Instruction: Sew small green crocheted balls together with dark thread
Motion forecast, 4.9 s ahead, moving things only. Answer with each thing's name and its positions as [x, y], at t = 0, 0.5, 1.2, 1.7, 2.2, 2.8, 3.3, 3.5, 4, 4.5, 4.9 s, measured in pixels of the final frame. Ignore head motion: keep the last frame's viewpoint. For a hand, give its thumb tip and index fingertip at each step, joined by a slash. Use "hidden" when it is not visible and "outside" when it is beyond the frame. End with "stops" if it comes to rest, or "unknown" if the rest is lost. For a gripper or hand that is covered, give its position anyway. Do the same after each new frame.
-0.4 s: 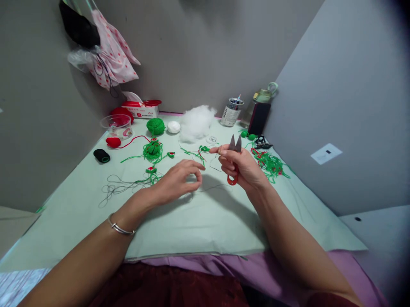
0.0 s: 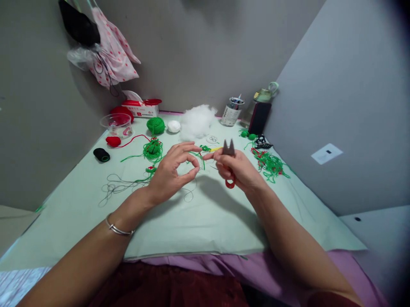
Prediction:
orange thread snips: [229, 165] [219, 174] [222, 170] [221, 170] [221, 171] [220, 172] [225, 165] [226, 165] [230, 167] [234, 169] [234, 169]
long dark thread: [123, 185] [122, 185] [122, 186] [123, 186] [123, 185] [123, 185] [122, 185] [120, 186] [120, 187] [209, 154] [205, 177]
left hand: [197, 167]/[198, 169] [199, 167]/[200, 170] [189, 151]/[192, 154] [199, 165]/[197, 168] [198, 160]/[200, 157] [199, 168]/[204, 166] [197, 165]/[198, 167] [196, 164]/[197, 167] [198, 159]/[198, 147] [168, 159]/[165, 175] [187, 163]/[183, 177]
right hand: [215, 156]/[216, 158] [201, 169]/[203, 171] [203, 164]/[206, 169] [202, 165]/[204, 170] [202, 166]/[204, 171] [201, 170]/[204, 174] [209, 156]/[207, 163] [222, 154]/[221, 151] [200, 167]/[198, 174] [307, 121]/[304, 125] [234, 134]/[227, 138]

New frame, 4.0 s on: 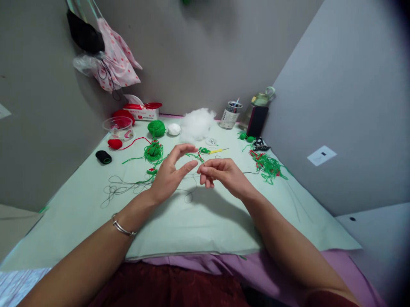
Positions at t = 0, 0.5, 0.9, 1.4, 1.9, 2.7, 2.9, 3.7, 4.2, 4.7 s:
long dark thread: [124, 188] [209, 156] [205, 178] [209, 140] [201, 171] [213, 147] [213, 140] [198, 161] [198, 136] [205, 137]
left hand: [198, 161]/[198, 149] [170, 161]/[166, 176] [188, 164]/[184, 178] [170, 156]/[169, 167] [174, 154]/[174, 166] [154, 151]/[153, 156] [127, 137]/[129, 137] [125, 128]/[124, 132] [111, 130]/[110, 141] [114, 153]/[115, 153]
right hand: [200, 169]/[198, 176] [300, 124]/[298, 128] [232, 137]/[226, 141] [272, 125]/[270, 130] unknown

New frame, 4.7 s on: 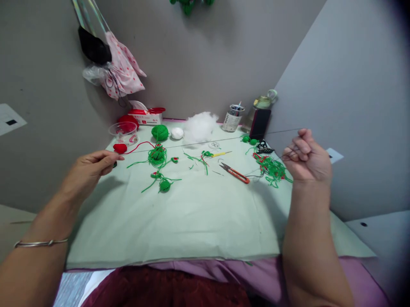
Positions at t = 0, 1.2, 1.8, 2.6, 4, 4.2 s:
long dark thread: [208, 142] [199, 181] [182, 180] [192, 179] [186, 191] [186, 189]
left hand: [120, 158]/[121, 158] [126, 153]/[127, 157] [166, 170]/[164, 177] [140, 168]/[140, 169] [119, 187]/[116, 194] [143, 201]/[146, 207]
right hand: [302, 129]/[302, 134] [237, 166]/[239, 168] [187, 180]/[188, 187] [202, 177]/[204, 184] [204, 183]/[193, 183] [208, 189]/[203, 185]

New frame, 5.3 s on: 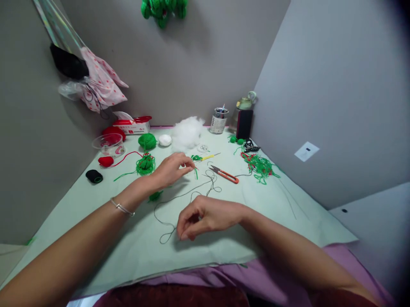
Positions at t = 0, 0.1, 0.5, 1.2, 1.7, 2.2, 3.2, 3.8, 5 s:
long dark thread: [192, 193] [197, 192] [200, 192] [196, 188] [191, 195] [191, 196] [198, 203] stops
left hand: [193, 168]/[195, 170] [199, 173]/[202, 170] [199, 175]/[200, 176] [186, 179]/[186, 180] [183, 175]/[180, 168] [186, 179]/[186, 175] [191, 184]/[193, 186] [191, 185]/[194, 188] [192, 186]/[193, 191]
right hand: [184, 241]/[183, 242] [186, 266]/[185, 268] [187, 278]/[187, 279] [188, 235]/[188, 234] [189, 172]/[191, 176] [188, 180]/[191, 184] [191, 179]/[193, 184] stops

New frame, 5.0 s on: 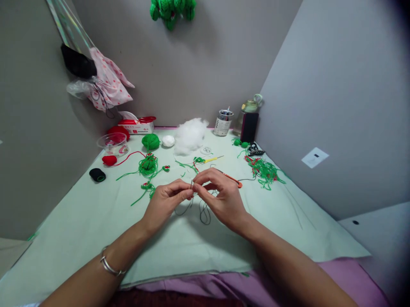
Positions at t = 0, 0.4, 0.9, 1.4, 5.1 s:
long dark thread: [202, 208] [203, 208] [202, 209] [199, 191] [179, 194]
left hand: [194, 190]/[195, 196] [194, 191]/[195, 196] [194, 193]/[198, 197] [131, 152]/[128, 161] unknown
right hand: [196, 185]/[196, 190] [195, 185]/[196, 190] [194, 184]/[195, 189] [252, 174]/[251, 181] [265, 147]/[277, 149]

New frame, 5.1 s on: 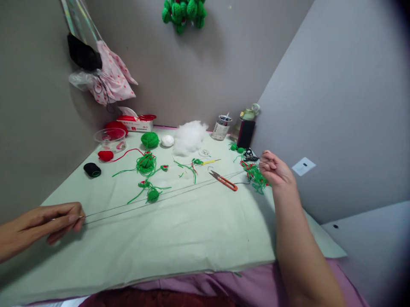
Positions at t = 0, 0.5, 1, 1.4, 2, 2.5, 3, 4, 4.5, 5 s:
long dark thread: [176, 194] [178, 189] [182, 193] [200, 192] [196, 197] [190, 199] [191, 200] [189, 199] stops
right hand: [261, 153]/[272, 156] [264, 153]/[275, 155] [267, 147]/[274, 149] [278, 145]/[284, 147] [253, 153]/[253, 157] [232, 152]/[216, 150] [233, 153]/[218, 151] [203, 171]/[204, 177] [204, 172]/[206, 177] [203, 175]/[202, 180]

